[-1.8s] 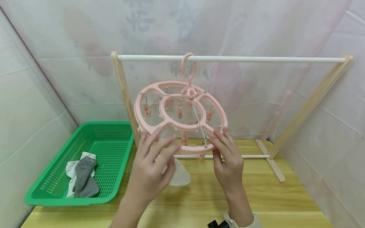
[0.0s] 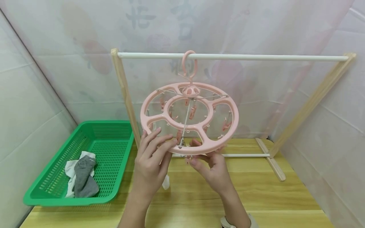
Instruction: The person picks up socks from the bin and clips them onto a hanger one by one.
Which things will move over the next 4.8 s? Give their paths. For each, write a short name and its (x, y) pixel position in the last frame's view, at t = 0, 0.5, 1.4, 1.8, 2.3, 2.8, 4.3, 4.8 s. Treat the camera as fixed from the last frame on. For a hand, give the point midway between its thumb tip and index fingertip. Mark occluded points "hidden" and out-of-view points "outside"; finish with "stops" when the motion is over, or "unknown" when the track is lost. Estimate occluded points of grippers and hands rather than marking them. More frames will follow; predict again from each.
left hand: (179, 146) (180, 146) (133, 148) (104, 148) (93, 155) (87, 156) (92, 165) (90, 166)
right hand: (198, 152) (191, 162) stops

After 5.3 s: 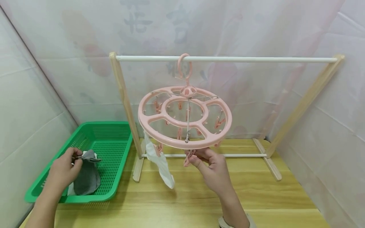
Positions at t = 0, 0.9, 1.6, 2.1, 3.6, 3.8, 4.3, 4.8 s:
gray sock: (87, 173) (100, 163) (115, 172) (141, 176) (166, 180) (168, 180) (170, 180) (173, 181)
left hand: (83, 158) (97, 147) (114, 149) (144, 156) (179, 163) (180, 164) (184, 165) (184, 163)

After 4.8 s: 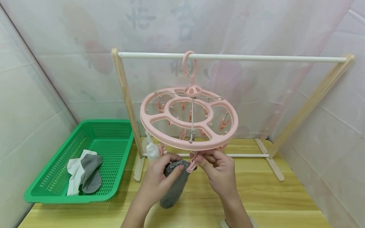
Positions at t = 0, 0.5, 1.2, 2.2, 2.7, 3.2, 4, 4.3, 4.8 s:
gray sock: (176, 184) (178, 185) (180, 186) (186, 185) (173, 174) (161, 164) stops
left hand: (188, 165) (190, 166) (191, 165) (194, 166) (214, 156) (208, 149) (196, 148) (193, 148) (187, 153)
right hand: (202, 156) (202, 156) (201, 156) (197, 159) (199, 160) (196, 163) (232, 150) (235, 140) (224, 144)

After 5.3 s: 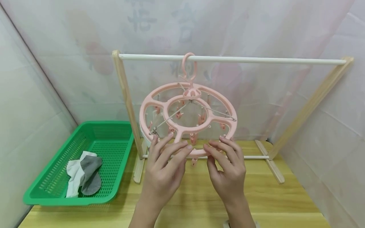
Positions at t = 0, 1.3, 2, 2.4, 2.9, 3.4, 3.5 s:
left hand: (193, 152) (188, 153) (187, 153) (154, 154) (100, 155) (90, 160) (91, 160)
right hand: (215, 151) (199, 159) (195, 165) stops

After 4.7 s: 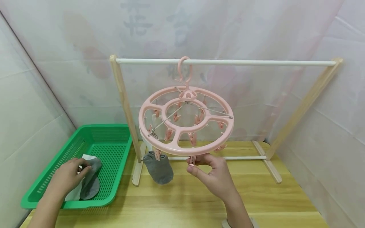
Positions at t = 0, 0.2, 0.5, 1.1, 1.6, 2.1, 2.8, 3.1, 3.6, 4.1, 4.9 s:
gray sock: (91, 178) (89, 178) (87, 173) (99, 168) (107, 168) (128, 183) (158, 179) (163, 181) (167, 180) (171, 180) (175, 180)
left hand: (93, 171) (90, 168) (92, 159) (101, 152) (106, 155) (127, 157) (157, 157) (164, 161) (171, 163) (178, 166) (185, 168)
right hand: (194, 165) (194, 166) (193, 166) (194, 166) (194, 165) (195, 165) (196, 164) (197, 163) (197, 160) (200, 157) (202, 156)

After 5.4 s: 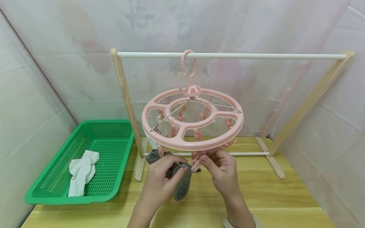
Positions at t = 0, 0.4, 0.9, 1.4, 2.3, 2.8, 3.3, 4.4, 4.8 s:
gray sock: (182, 180) (183, 180) (185, 179) (185, 180) (189, 181) (198, 185) (193, 182) stops
left hand: (192, 166) (193, 166) (194, 165) (195, 166) (195, 166) (196, 166) (201, 150) (181, 149) (178, 149)
right hand: (206, 156) (205, 157) (204, 157) (203, 158) (201, 159) (197, 162) (194, 164) (230, 147) (228, 140)

